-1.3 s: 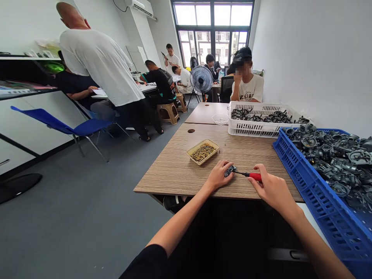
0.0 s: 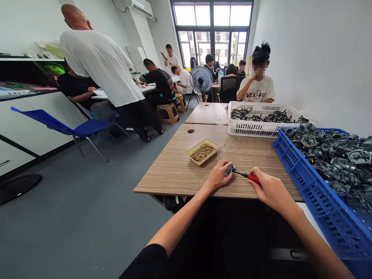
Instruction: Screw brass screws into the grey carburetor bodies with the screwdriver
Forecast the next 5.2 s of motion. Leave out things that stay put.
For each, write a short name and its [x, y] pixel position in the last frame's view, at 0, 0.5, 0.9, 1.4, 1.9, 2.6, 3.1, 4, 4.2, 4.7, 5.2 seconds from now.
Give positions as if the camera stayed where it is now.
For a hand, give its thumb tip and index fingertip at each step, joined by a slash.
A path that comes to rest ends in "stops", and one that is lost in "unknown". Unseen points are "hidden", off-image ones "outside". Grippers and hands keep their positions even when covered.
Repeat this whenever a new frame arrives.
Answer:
red-handled screwdriver: [249, 176] [248, 176] [249, 176] [249, 176] [248, 176] [249, 175] [249, 175] [253, 168] stops
left hand: [232, 172]/[235, 164] [232, 171]/[235, 164] [232, 172]/[235, 164] [233, 172]/[235, 164] [232, 172]/[235, 164] [232, 172]/[235, 164] [231, 172]/[235, 164] [220, 162]/[220, 164] [218, 159]/[217, 162] [221, 159]/[220, 162] [221, 162]/[222, 163]
right hand: [252, 180]/[251, 179] [251, 180]/[251, 180] [251, 180]/[251, 180] [249, 178]/[253, 179] [251, 179]/[252, 177] [250, 177]/[255, 177] [250, 177]/[255, 177] [253, 171]/[251, 165] [253, 173]/[251, 167] stops

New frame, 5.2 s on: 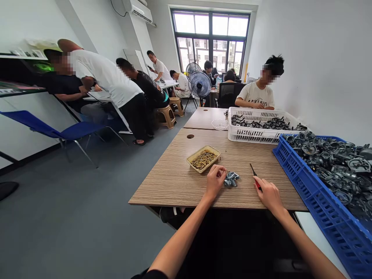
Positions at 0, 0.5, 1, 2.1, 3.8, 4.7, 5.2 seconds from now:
grey carburetor body: [231, 179] [231, 179] [231, 179] [255, 179] hidden hidden hidden
grey carburetor body: hidden hidden hidden hidden outside outside [366, 172]
right hand: [256, 183]/[253, 177] [256, 184]/[253, 177] [251, 179]/[252, 170] [253, 175]/[257, 172] outside unknown

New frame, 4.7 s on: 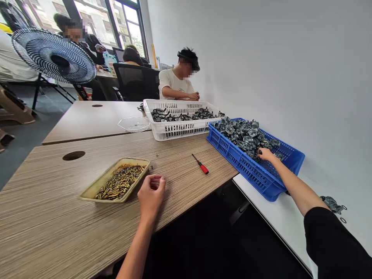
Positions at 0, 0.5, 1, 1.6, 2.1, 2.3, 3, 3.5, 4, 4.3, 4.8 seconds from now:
grey carburetor body: [265, 144] [257, 135] [183, 167] [178, 177] stops
left hand: [164, 177]/[161, 178] [163, 176]/[161, 178] [170, 178]/[164, 172] [181, 184]/[175, 173] [179, 183]/[170, 171] [183, 183]/[171, 170] [111, 192]/[119, 188] [106, 199]/[113, 195] [107, 201]/[112, 195] [101, 196]/[108, 191] [109, 181]/[117, 177]

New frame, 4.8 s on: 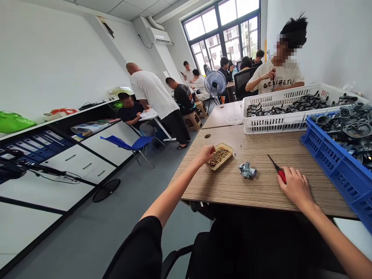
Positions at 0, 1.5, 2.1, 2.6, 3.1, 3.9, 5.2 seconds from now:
red-handled screwdriver: [278, 170] [277, 169] [278, 170] [277, 170] [278, 169] [278, 169] [291, 161]
grey carburetor body: [248, 170] [248, 170] [248, 170] [248, 170] [248, 170] [249, 170] [257, 169]
small brass screw: hidden hidden hidden [235, 158] [244, 167] [244, 166] hidden
left hand: [212, 154]/[215, 153] [225, 149]/[227, 148] [225, 151]/[227, 150] [234, 157]/[235, 156] [244, 169]/[244, 169] [246, 171]/[245, 170] [258, 171]/[259, 169]
right hand: [280, 174]/[281, 171] [279, 174]/[280, 170] [279, 174]/[280, 170] [279, 174]/[280, 170] [279, 174]/[280, 170] [279, 174]/[280, 170] [298, 160]/[295, 160]

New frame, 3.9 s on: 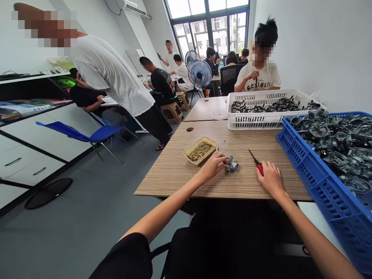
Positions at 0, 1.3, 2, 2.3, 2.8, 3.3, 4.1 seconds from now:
red-handled screwdriver: [257, 164] [271, 156] [263, 163] [263, 163] [259, 164] stops
grey carburetor body: [231, 165] [239, 164] stops
left hand: [229, 166]/[228, 165] [240, 165]/[241, 163] [239, 166]/[240, 164] [239, 166]/[239, 160] stops
right hand: [258, 168]/[259, 164] [275, 155]/[273, 155] [267, 162]/[264, 160] [267, 162]/[263, 160] [262, 163]/[261, 162] [263, 165]/[264, 161] [265, 165]/[262, 162]

